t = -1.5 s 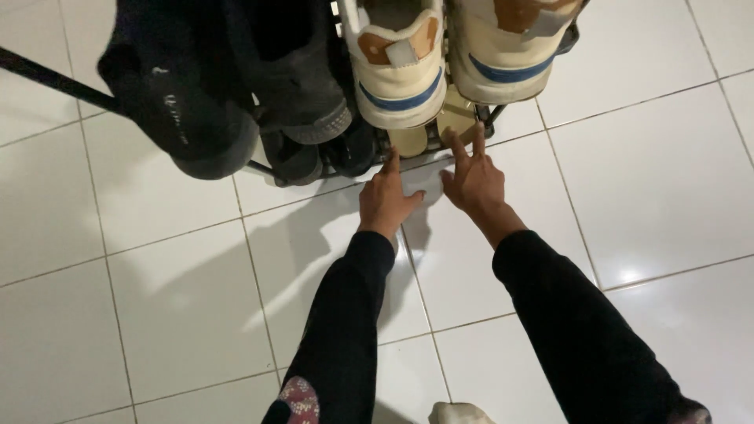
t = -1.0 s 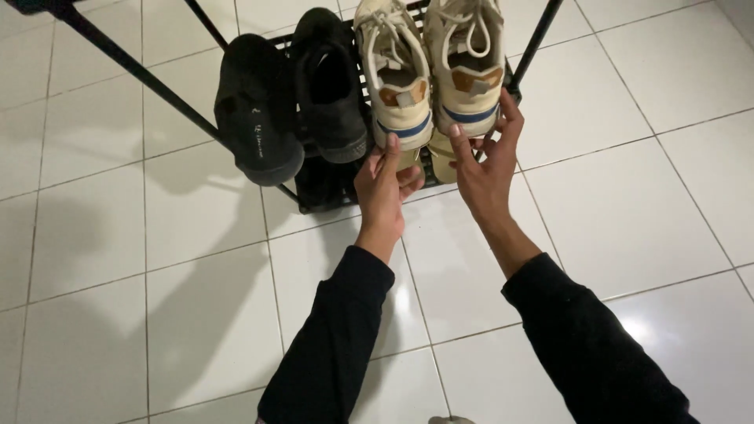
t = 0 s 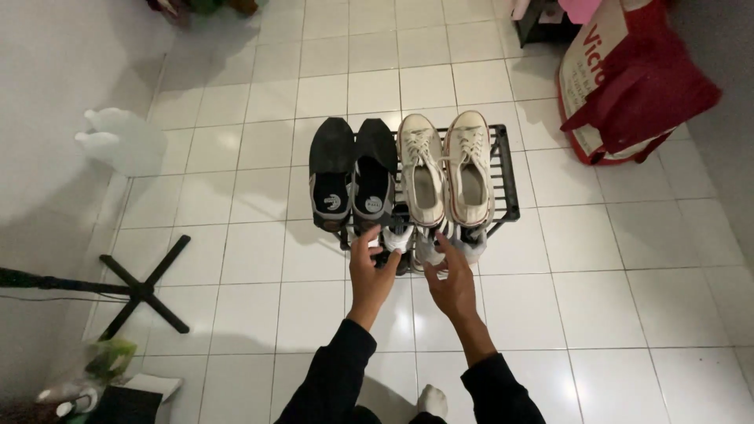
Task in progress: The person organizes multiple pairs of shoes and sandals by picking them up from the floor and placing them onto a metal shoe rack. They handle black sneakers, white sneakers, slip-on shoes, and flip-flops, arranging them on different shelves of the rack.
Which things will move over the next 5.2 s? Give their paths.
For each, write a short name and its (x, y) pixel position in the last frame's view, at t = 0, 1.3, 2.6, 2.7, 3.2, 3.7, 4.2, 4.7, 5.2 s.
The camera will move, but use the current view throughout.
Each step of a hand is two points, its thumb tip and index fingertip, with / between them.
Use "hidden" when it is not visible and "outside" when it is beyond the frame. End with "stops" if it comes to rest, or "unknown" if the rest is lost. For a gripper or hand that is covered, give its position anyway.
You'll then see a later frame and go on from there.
black slip-on shoe: (373, 173) (373, 173) (373, 173) (373, 173) (373, 173) (373, 173) (375, 175) (387, 169) (393, 159)
white canvas sneaker with red trim: (422, 170) (421, 176) (422, 175) (423, 175) (440, 173) (437, 170) (437, 169) (435, 164) (436, 157)
white canvas sneaker with red trim: (469, 168) (469, 168) (470, 172) (470, 173) (488, 170) (484, 166) stops
left hand: (397, 251)/(376, 223) (414, 228)/(412, 206) (431, 229)/(429, 212) (431, 226)/(429, 215) (445, 227)/(445, 217) (449, 229)/(442, 212) (396, 235)/(383, 214) (409, 225)/(405, 220) (394, 208)/(380, 191)
right hand: (427, 264)/(437, 234) (430, 227)/(431, 203) (468, 226)/(480, 211) (468, 226)/(482, 214) (489, 226)/(501, 213) (478, 224)/(496, 214) (446, 228)/(448, 211) (431, 223)/(444, 217) (419, 217)/(424, 208)

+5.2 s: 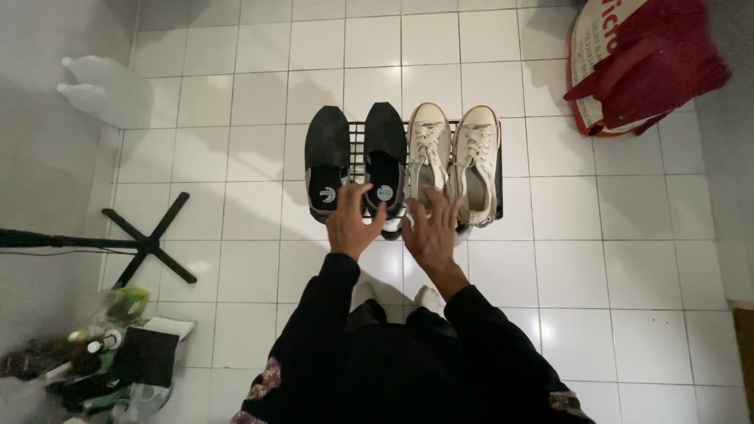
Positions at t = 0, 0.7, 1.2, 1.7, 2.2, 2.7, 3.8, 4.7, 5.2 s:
black slip-on shoe: (326, 160) (333, 157) (343, 153) stops
left hand: (383, 207)/(371, 190) (356, 211)/(338, 211) (360, 216)/(342, 204) (362, 217)/(342, 199) (395, 222)/(391, 201) (396, 224)/(393, 205) (413, 216)/(425, 174) (457, 202)/(418, 171) (448, 216)/(426, 183)
right hand: (407, 213)/(412, 208) (387, 218)/(388, 210) (388, 214)/(388, 207) (390, 217)/(388, 210) (411, 221)/(423, 198) (414, 218)/(421, 169) (415, 215)/(422, 186) (470, 225)/(473, 211) (465, 227)/(473, 210)

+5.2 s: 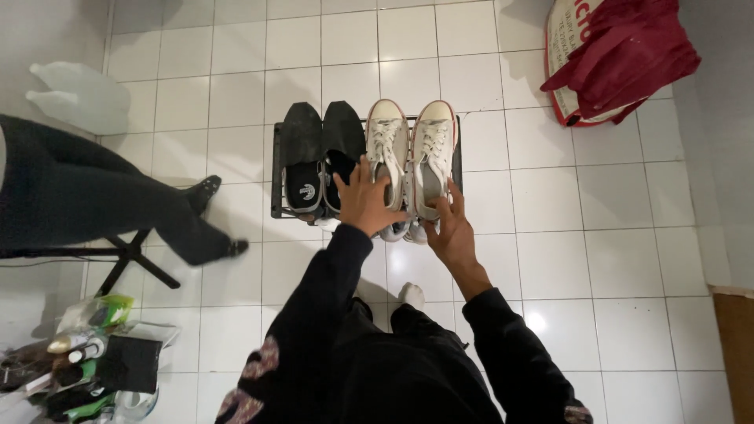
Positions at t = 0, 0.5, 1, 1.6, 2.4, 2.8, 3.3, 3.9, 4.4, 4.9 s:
black slip-on shoe: (343, 148) (343, 148) (343, 147) (349, 157) (329, 276) stops
left hand: (408, 215)/(386, 183) (390, 215)/(389, 205) (365, 219)/(353, 177) (326, 208)/(315, 200) (329, 246)/(312, 206) (319, 306)/(315, 268) (331, 335)/(330, 303) (358, 275)/(363, 252) (387, 261)/(392, 239) (400, 242)/(387, 230)
right hand: (426, 226)/(432, 209) (420, 222)/(428, 208) (396, 223)/(397, 199) (362, 221)/(355, 212) (364, 243)/(355, 215) (361, 315)/(359, 283) (388, 340)/(389, 317) (419, 272)/(414, 254) (422, 257)/(419, 239) (413, 241)/(422, 235)

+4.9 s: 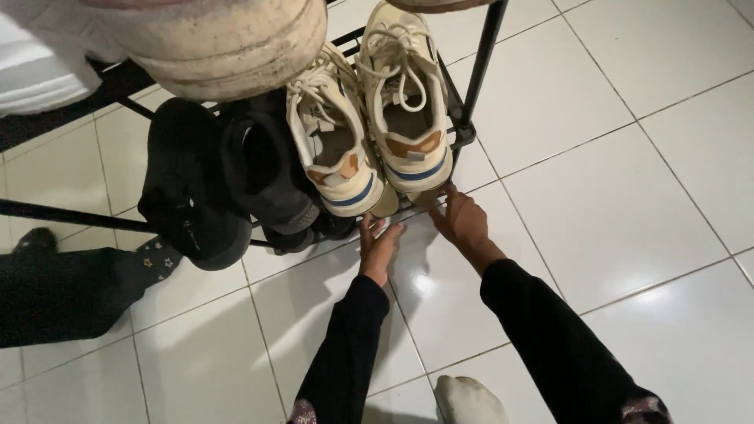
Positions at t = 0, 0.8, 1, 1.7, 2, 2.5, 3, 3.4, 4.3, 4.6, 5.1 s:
olive flip-flop: (426, 197) (423, 201) (423, 204) (438, 210) (476, 223) (494, 215) (461, 220) (431, 204) (425, 201) (430, 198) (429, 194)
left hand: (401, 225)/(368, 214) (380, 209)/(379, 215) (380, 210)/(380, 215) (393, 222)/(387, 225) (403, 226)/(394, 229) (396, 221)/(392, 225) (393, 228)/(394, 228) (398, 224)/(395, 227) (397, 227)/(384, 219) (395, 219)/(382, 211) (402, 230)/(380, 215)
right hand: (427, 211)/(442, 194) (424, 197)/(431, 195) (423, 205)/(426, 203) (471, 244)/(456, 223) (527, 249)/(516, 233) (525, 267)/(514, 245) (491, 283)/(470, 252) (440, 228)/(435, 207) (436, 203)/(443, 195) (440, 204)/(449, 200) (437, 210)/(443, 209)

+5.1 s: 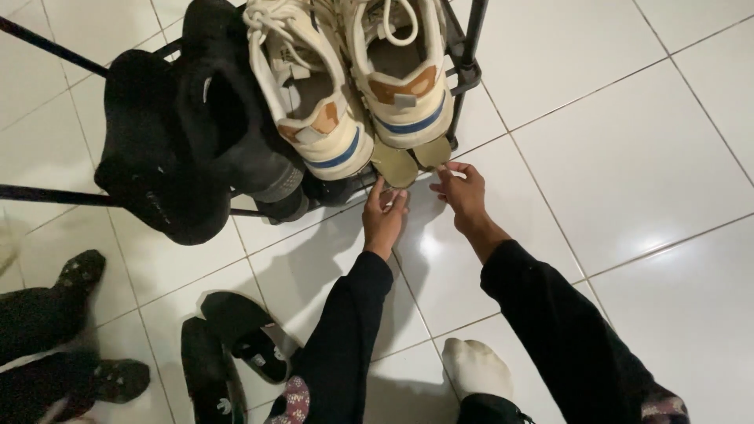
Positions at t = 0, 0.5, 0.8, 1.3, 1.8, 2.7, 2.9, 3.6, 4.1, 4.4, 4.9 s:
small black shoe: (284, 207) (284, 203) (280, 205) (273, 204) (313, 198) (276, 208) (277, 206) (293, 203) (295, 203) (293, 203) (298, 197)
small black shoe: (335, 191) (335, 191) (322, 191) (326, 191) (350, 176) (337, 181) stops
left hand: (404, 192)/(381, 177) (317, 194)/(280, 194) (311, 212)/(277, 200) (299, 212)/(279, 198) (324, 197)/(315, 192) (275, 196)/(279, 207) (283, 196)/(287, 209) (288, 192)/(286, 216) (294, 193)/(285, 214) (320, 200)/(291, 206) (328, 210)/(294, 215)
right hand: (441, 169)/(448, 167) (418, 186)/(418, 165) (342, 207)/(334, 170) (342, 192)/(344, 175) (365, 177)/(370, 167) (303, 215)/(297, 198) (309, 214)/(293, 195) (366, 226)/(350, 196) (377, 214)/(362, 188) (355, 202)/(346, 162) (334, 186)/(347, 176)

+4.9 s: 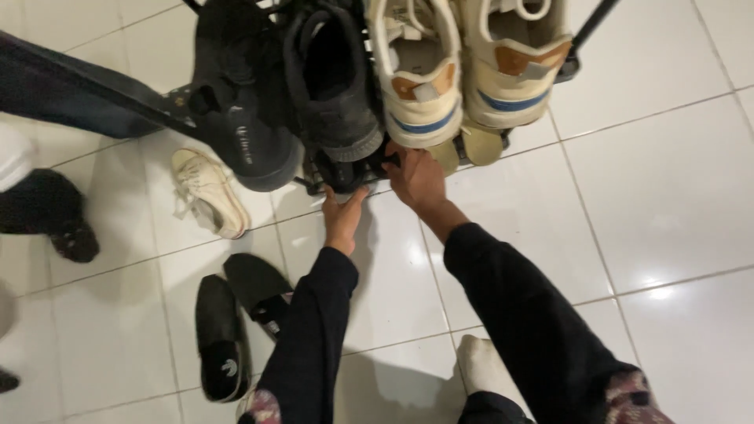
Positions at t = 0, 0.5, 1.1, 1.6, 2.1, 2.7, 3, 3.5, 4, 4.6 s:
olive flip-flop: (444, 155) (444, 139) (454, 152) stops
small black shoe: (343, 172) (332, 168) (326, 172) stops
cream sneaker with blue heel stripe: (415, 65) (415, 65) (415, 65) (415, 65) (417, 41) (409, 31) stops
cream sneaker with blue heel stripe: (516, 53) (516, 53) (516, 53) (516, 53) (531, 8) outside (514, 15) outside (513, 3) (512, 12)
left hand: (369, 190)/(331, 191) (364, 199)/(333, 164) (457, 221)/(439, 171) (466, 207)/(453, 171) (454, 125)/(423, 80) (443, 144)/(420, 96) (449, 151)/(426, 111) (436, 142)/(432, 97) (452, 124)/(430, 89) (442, 126)/(431, 86)
right hand: (381, 167)/(394, 159) (419, 182)/(418, 156) (496, 211)/(489, 169) (490, 196)/(487, 163) (492, 122)/(559, 57) (493, 121)/(533, 85) (495, 131)/(536, 117) (492, 112)/(528, 50) (500, 122)/(521, 79) (512, 133)/(538, 87)

